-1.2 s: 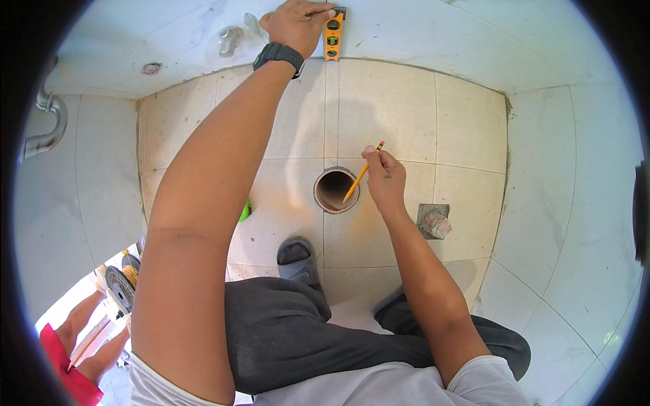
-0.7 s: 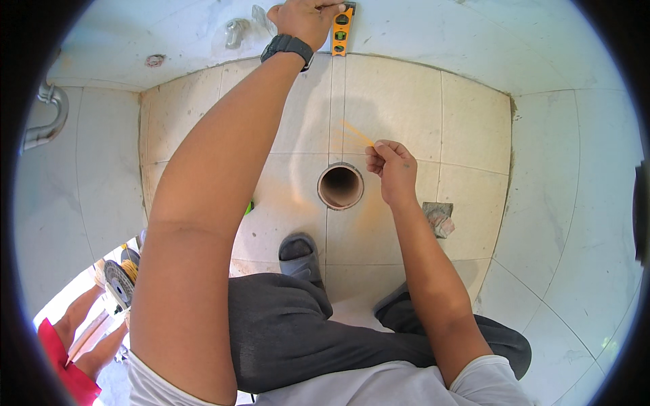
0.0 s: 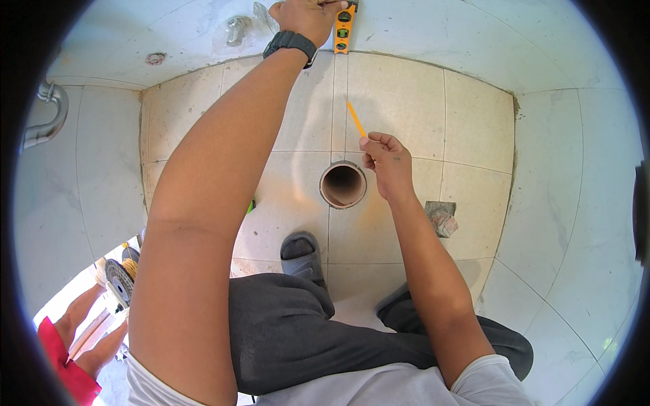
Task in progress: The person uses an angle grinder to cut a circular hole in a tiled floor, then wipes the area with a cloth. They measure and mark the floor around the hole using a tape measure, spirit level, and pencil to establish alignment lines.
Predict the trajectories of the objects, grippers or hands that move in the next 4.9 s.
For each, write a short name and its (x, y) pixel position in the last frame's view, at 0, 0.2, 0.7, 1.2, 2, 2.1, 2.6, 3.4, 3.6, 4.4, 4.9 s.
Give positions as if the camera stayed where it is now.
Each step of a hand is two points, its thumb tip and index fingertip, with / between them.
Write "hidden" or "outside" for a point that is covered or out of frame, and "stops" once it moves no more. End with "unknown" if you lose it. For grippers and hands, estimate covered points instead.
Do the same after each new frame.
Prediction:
yellow spirit level: (343, 27) (344, 27) (345, 27) (344, 27) (343, 28) (342, 27) (342, 28) (342, 28) (340, 35) outside outside
yellow pencil: (360, 127) (356, 121) (361, 118) (362, 108) (353, 52) (350, 45) (346, 46) (346, 82) (363, 90) outside outside
left hand: (343, 0)/(340, 0) (342, 1)/(340, 1) (342, 1)/outside (341, 2)/outside (332, 14)/(333, 10) (330, 15)/(331, 11) (327, 17)/(328, 11) (327, 17)/(328, 10) (331, 28)/(332, 14) (330, 17)/(307, 6) (334, 17)/outside
right hand: (363, 138)/(367, 138) (361, 136)/(364, 133) (362, 130)/(362, 127) (363, 121)/(361, 117) (354, 70)/(354, 68) (353, 62)/(353, 58) (352, 60)/(352, 62) (350, 95)/(350, 100) (364, 98)/(365, 102) outside outside

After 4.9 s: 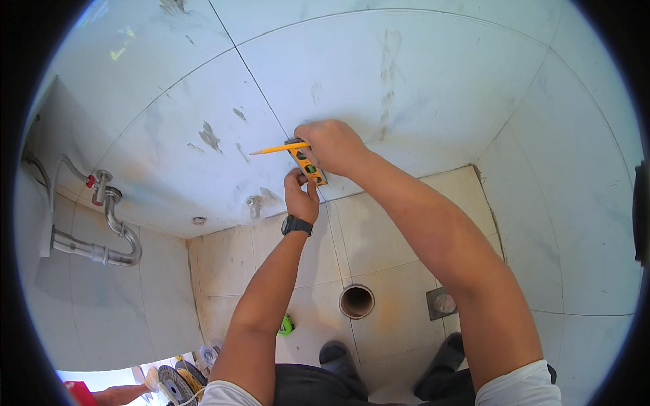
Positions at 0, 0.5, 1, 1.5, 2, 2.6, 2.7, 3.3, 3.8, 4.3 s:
yellow pencil: (283, 148) (288, 142) (291, 137) (292, 133) (293, 132) (296, 130) (296, 128) stops

